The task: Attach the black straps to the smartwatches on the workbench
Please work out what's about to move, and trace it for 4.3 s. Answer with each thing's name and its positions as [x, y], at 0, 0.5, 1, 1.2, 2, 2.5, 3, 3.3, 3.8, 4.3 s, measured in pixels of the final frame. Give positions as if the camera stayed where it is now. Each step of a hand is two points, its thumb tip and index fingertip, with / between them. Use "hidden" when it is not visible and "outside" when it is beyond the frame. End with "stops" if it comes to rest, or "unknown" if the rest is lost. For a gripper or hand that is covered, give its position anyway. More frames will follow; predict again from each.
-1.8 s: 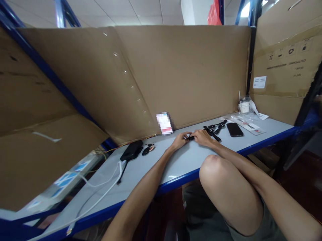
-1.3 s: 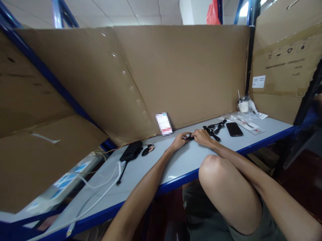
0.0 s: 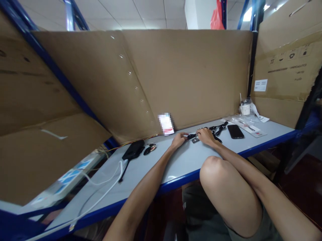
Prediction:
black smartwatch with strap: [213, 128] [213, 128] [213, 128] [209, 128] [210, 126] [206, 128] [204, 123] [194, 126] [189, 133] [192, 136]
left hand: [187, 138]/[189, 135] [183, 135]/[185, 132] [188, 140]/[190, 136] [188, 140]/[190, 136] [187, 139]/[187, 135] [187, 139]/[186, 135] [186, 134]/[186, 129] [188, 132]/[188, 127] [186, 136]/[188, 128] [188, 139]/[188, 139]
right hand: [199, 134]/[196, 134] [209, 123]/[207, 118] [199, 134]/[205, 135] [198, 135]/[200, 136] [208, 132]/[208, 129] [207, 134]/[206, 131] [207, 129]/[205, 123] [200, 131]/[196, 124] [195, 135]/[189, 131] [201, 133]/[199, 132]

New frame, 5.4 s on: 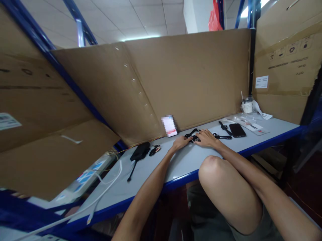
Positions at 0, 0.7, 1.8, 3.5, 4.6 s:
right hand: [195, 142]/[196, 136] [192, 144]/[197, 138] [195, 138]/[195, 137] [198, 139]/[194, 138] [201, 117]/[201, 117]

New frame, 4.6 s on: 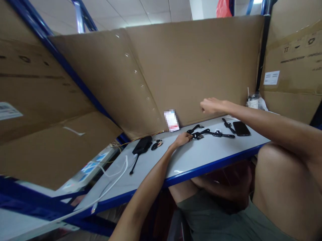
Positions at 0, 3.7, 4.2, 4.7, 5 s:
right hand: [204, 113]/[205, 114] outside outside [251, 171]/[254, 178] [202, 132]/[202, 130]

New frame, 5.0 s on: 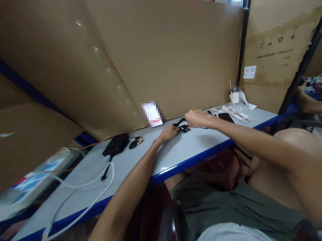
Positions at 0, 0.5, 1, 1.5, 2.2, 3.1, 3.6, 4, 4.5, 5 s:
black smartwatch with strap: [183, 127] [180, 128] [180, 127] [180, 127] [182, 128] [191, 135] [191, 133] [191, 134] [186, 132] [184, 129]
small metal tool: hidden [182, 126] [182, 126] [181, 127] hidden hidden [191, 140] [191, 139] [189, 137] [188, 138]
left hand: [180, 128]/[178, 135] [180, 128]/[177, 134] [180, 128]/[177, 134] [179, 128]/[177, 134] [179, 131]/[177, 134] [186, 136]/[182, 139] [187, 136]/[184, 140] [187, 137]/[183, 141] [181, 132]/[178, 137] [178, 130]/[175, 133]
right hand: [189, 124]/[189, 122] [183, 126]/[181, 128] [182, 127]/[180, 126] [185, 127]/[180, 128] [187, 127]/[185, 131] [197, 140]/[192, 137] [195, 141]/[191, 140] [197, 141]/[193, 138] [195, 141]/[190, 137] [195, 142]/[190, 139]

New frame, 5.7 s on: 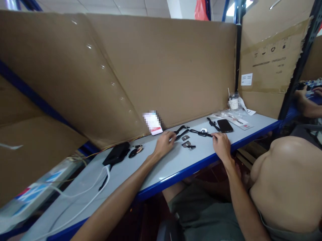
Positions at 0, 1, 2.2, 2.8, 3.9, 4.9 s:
black smartwatch with strap: [203, 133] [198, 146] [196, 147] [197, 144] stops
left hand: [176, 136]/[178, 137] [192, 149]/[195, 139] [191, 148]/[194, 142] [191, 147]/[190, 148] stops
right hand: [214, 137]/[210, 135] [213, 145]/[205, 142] [201, 144]/[196, 142] [203, 145]/[197, 141] [202, 148]/[195, 142] [202, 147]/[194, 141]

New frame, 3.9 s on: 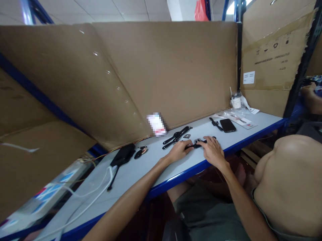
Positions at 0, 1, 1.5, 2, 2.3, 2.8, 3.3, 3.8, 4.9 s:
black smartwatch with strap: [197, 144] [197, 145] [197, 144] [196, 141] [194, 139] [190, 137] stops
black smartwatch with strap: [215, 123] [215, 123] [215, 123] [215, 123] [215, 123] [215, 123] [215, 123] [215, 123] [210, 130]
left hand: [193, 148]/[192, 149] [192, 148]/[192, 148] [192, 148]/[192, 148] [190, 146]/[190, 144] [187, 145]/[187, 142] [186, 143]/[187, 140] [186, 142]/[189, 140] [190, 145]/[194, 143] [198, 152]/[201, 150]
right hand: [205, 149]/[197, 142] [204, 148]/[196, 142] [204, 147]/[197, 143] [205, 149]/[197, 142] [204, 148]/[197, 144] [203, 147]/[198, 145] [204, 147]/[198, 146] [205, 143]/[199, 138] [214, 137]/[217, 131]

